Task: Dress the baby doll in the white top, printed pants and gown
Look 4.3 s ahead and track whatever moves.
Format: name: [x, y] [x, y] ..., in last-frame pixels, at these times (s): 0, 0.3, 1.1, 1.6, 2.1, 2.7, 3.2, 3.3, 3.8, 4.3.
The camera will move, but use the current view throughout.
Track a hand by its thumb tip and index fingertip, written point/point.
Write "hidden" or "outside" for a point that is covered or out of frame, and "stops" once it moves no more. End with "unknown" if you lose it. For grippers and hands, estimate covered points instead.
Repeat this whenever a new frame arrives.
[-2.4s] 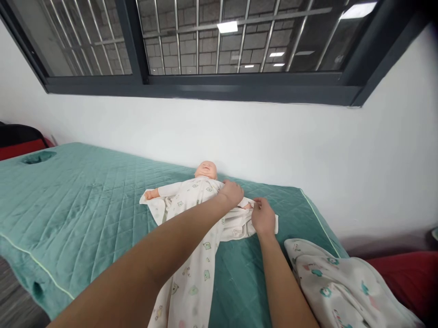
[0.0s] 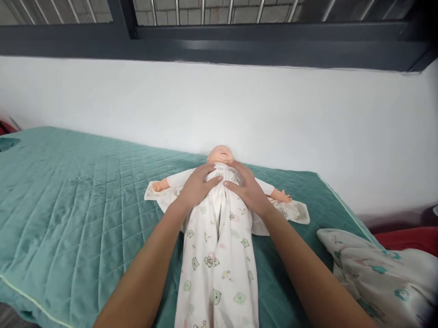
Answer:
baby doll with white cloth body: [220, 187] [220, 187] [220, 187] [220, 187] [223, 184] [216, 196] [219, 199] [221, 190] [220, 194] [220, 194]
cream bear-print pants: [218, 251] [218, 252] [217, 276] [215, 295] [220, 265] [216, 283] [216, 288] [218, 267] [217, 276] [217, 292]
left hand: [221, 177]/[219, 169] [218, 178]/[218, 178] [194, 221]/[189, 215] [196, 227]/[193, 221] [205, 203]/[205, 200] [207, 263]/[197, 233] [207, 243]/[204, 227] [211, 232]/[207, 217] [204, 257]/[200, 254] [217, 316]/[207, 254]
right hand: [225, 183]/[229, 166] [221, 188]/[228, 176] [235, 203]/[239, 206] [238, 243]/[241, 243] [240, 234]/[248, 213] [234, 237]/[242, 238] [227, 266]/[237, 261] [227, 254]/[236, 240] [227, 243]/[232, 233] [219, 325]/[227, 296]

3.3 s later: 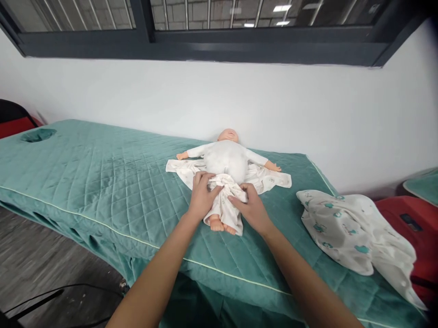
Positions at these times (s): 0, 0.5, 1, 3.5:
cream bear-print pants: [224, 199] [224, 205] [223, 214] [154, 224]
left hand: [219, 187]/[216, 177] [215, 198]/[212, 199] [223, 231]/[217, 196] [154, 173]/[158, 183]
right hand: [230, 197]/[236, 191] [230, 192]/[233, 188] [225, 230]/[230, 218] unknown

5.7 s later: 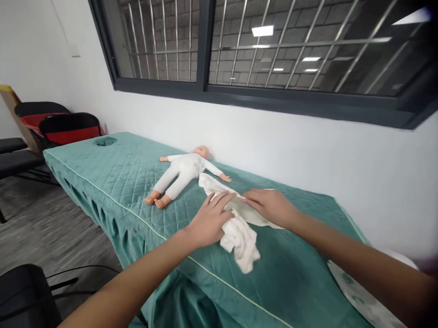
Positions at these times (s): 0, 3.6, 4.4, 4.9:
white teal-print wrap top: [363, 293] [285, 245] [247, 259] [277, 254]
right hand: [247, 206]/[242, 206] [287, 259]/[284, 251] [256, 257]/[251, 248] [320, 256]/[314, 245]

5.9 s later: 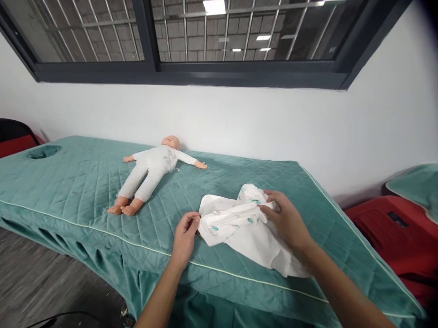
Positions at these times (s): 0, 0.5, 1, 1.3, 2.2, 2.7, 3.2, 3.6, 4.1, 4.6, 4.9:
white teal-print wrap top: [252, 239] [254, 234] [254, 235] [257, 236] [263, 208] [253, 212] [258, 222] [245, 224] [238, 224] [237, 221] [238, 215]
white teal-print pants: [236, 217] [283, 221] [324, 225] [322, 224] [333, 227] stops
left hand: [199, 216]/[200, 215] [201, 217]/[203, 217] [202, 220]/[202, 219] [212, 210]/[213, 208] [227, 162]/[239, 154] [190, 151]/[205, 143] [193, 180]/[195, 179] [208, 187]/[208, 181] [215, 198]/[217, 196] [222, 193]/[214, 183] [226, 189]/[219, 178]

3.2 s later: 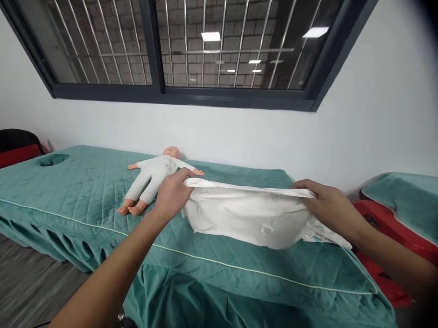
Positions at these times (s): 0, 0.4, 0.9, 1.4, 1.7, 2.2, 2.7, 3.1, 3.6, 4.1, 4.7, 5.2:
white teal-print wrap top: [243, 213] [236, 221] [231, 224] [230, 221] [231, 215] [230, 204] [229, 203] [229, 205] [225, 203] [231, 204] stops
left hand: [192, 181]/[194, 180] [204, 189]/[204, 184] [210, 200]/[212, 199] [216, 196]/[210, 187] [220, 192]/[214, 183] [221, 185]/[214, 179] [220, 185]/[213, 180] [220, 186]/[213, 183] [208, 192]/[209, 186] [188, 188]/[187, 188] [180, 183]/[186, 180] [194, 184]/[196, 184]
right hand: [305, 196]/[291, 190] [267, 197]/[264, 188] [237, 203]/[241, 202] [238, 200]/[243, 192] [238, 195]/[245, 188] [235, 187]/[243, 182] [236, 189]/[243, 182] [227, 192]/[227, 186] [226, 196]/[227, 188] [207, 181]/[208, 176] [209, 183]/[207, 179] [210, 186]/[203, 180]

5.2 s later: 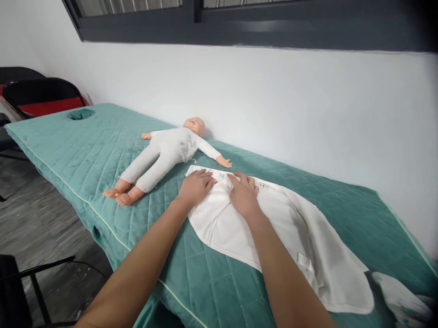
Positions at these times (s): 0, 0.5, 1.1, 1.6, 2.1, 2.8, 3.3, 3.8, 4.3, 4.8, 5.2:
white teal-print wrap top: [266, 226] [266, 227] [279, 231] [277, 231] [274, 232] [266, 227] [263, 230] [262, 230] [264, 230] [267, 231] [267, 231]
left hand: [213, 180]/[215, 180] [206, 190]/[202, 191] [245, 246]/[254, 245] [244, 247]/[247, 249] [228, 225]/[229, 232] [216, 216]/[214, 222] [213, 216]/[213, 221] [214, 215]/[212, 220] [214, 216]/[212, 220] [238, 249]/[228, 260] [251, 227]/[248, 235]
right hand: [236, 189]/[228, 176] [239, 192]/[223, 178] [259, 182]/[252, 177] [254, 190]/[259, 186] [255, 183]/[254, 174] [241, 187]/[238, 177] [244, 205]/[242, 190] [332, 237]/[335, 241] [357, 220]/[351, 217] [271, 222]/[272, 206] [273, 210]/[275, 199]

